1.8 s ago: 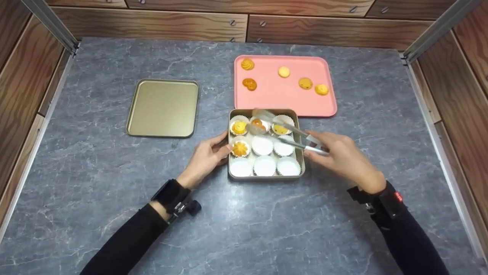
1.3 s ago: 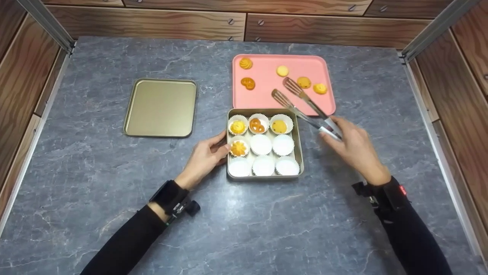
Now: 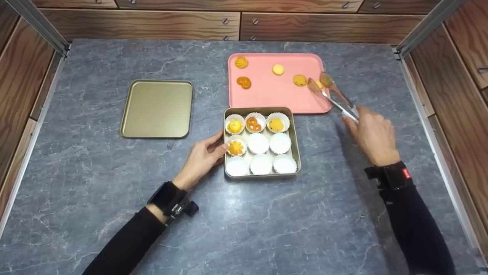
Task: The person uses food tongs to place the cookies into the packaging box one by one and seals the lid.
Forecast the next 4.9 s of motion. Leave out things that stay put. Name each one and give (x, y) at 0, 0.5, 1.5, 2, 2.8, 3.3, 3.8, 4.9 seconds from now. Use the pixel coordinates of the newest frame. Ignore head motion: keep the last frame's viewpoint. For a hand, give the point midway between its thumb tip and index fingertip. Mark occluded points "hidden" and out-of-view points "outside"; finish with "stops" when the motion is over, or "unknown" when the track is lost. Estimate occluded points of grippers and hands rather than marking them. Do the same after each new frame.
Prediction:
metal food tongs: (336, 101) (335, 102) (339, 105) (330, 113) (305, 136) (301, 143) (298, 146) (297, 145)
yellow swirl cookie: (319, 85) (318, 85) (319, 85) (309, 91) (272, 120) (265, 129) (262, 138) (260, 141)
right hand: (354, 122) (352, 125) (355, 128) (351, 132) (333, 151) (327, 156) (323, 159) (320, 156)

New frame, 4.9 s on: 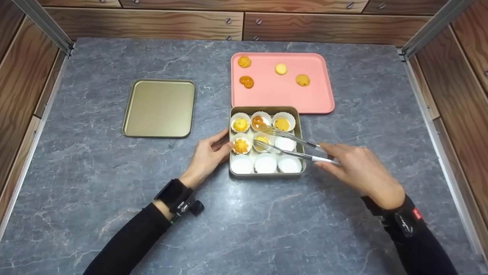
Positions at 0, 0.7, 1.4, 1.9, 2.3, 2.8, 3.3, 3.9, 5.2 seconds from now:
metal food tongs: (299, 147) (314, 115) (328, 96) (326, 94) (325, 94) (324, 94) (326, 96) (328, 102) (332, 118)
chocolate chip cookie: (303, 79) (303, 79) (303, 79) (303, 79) (303, 79) (305, 79) (306, 80) (307, 86) (302, 99)
right hand: (322, 158) (335, 131) (344, 117) (343, 118) (343, 118) (343, 117) (343, 119) (347, 126) (356, 138)

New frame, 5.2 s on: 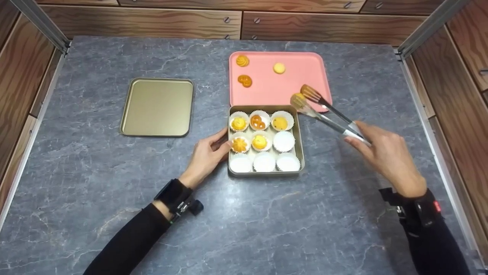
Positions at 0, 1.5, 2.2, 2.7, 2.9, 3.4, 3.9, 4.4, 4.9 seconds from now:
metal food tongs: (330, 117) (318, 145) (315, 143) (318, 114) (320, 107) (313, 96) (306, 88) (300, 83) (298, 81)
chocolate chip cookie: (300, 98) (285, 139) (280, 144) stops
right hand: (354, 136) (345, 154) (341, 154) (341, 131) (341, 124) (333, 114) (324, 113) (320, 108) (315, 106)

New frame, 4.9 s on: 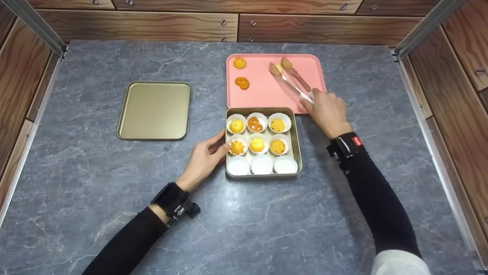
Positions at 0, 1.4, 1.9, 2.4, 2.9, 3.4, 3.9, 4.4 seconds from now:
metal food tongs: (295, 82) (300, 85) (303, 88) (303, 99) (297, 118) (290, 136) (282, 152) (277, 161)
pale round cookie: (278, 69) (282, 68) (282, 71) (277, 80) (265, 100) (255, 120) (245, 144) (238, 159)
right hand: (313, 107) (317, 109) (322, 114) (323, 122) (321, 134) (317, 150) (309, 162) (304, 168)

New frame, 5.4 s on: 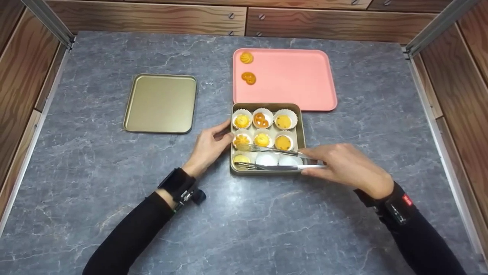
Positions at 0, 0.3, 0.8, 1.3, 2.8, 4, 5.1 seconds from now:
metal food tongs: (281, 159) (282, 154) (285, 118) (286, 84) (272, 84) (282, 88) (300, 105)
pretzel-shaped cookie: (249, 78) (249, 78) (249, 78) (249, 78) (250, 75) (255, 75) (269, 87)
right hand: (306, 166) (308, 161) (313, 134) (310, 106) (297, 106) (309, 112) (322, 126)

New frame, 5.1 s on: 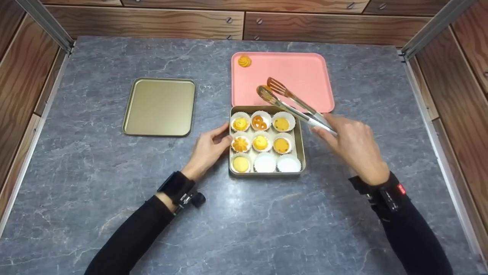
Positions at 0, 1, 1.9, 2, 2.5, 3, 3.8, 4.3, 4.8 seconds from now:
metal food tongs: (297, 108) (309, 131) (309, 156) (309, 157) (307, 161) (305, 162) (305, 151) (301, 110) (293, 86)
pretzel-shaped cookie: (267, 90) (271, 114) (265, 151) (265, 153) (264, 160) stops
right hand: (320, 128) (337, 147) (340, 165) (340, 166) (337, 168) (334, 169) (333, 160) (326, 130) (316, 109)

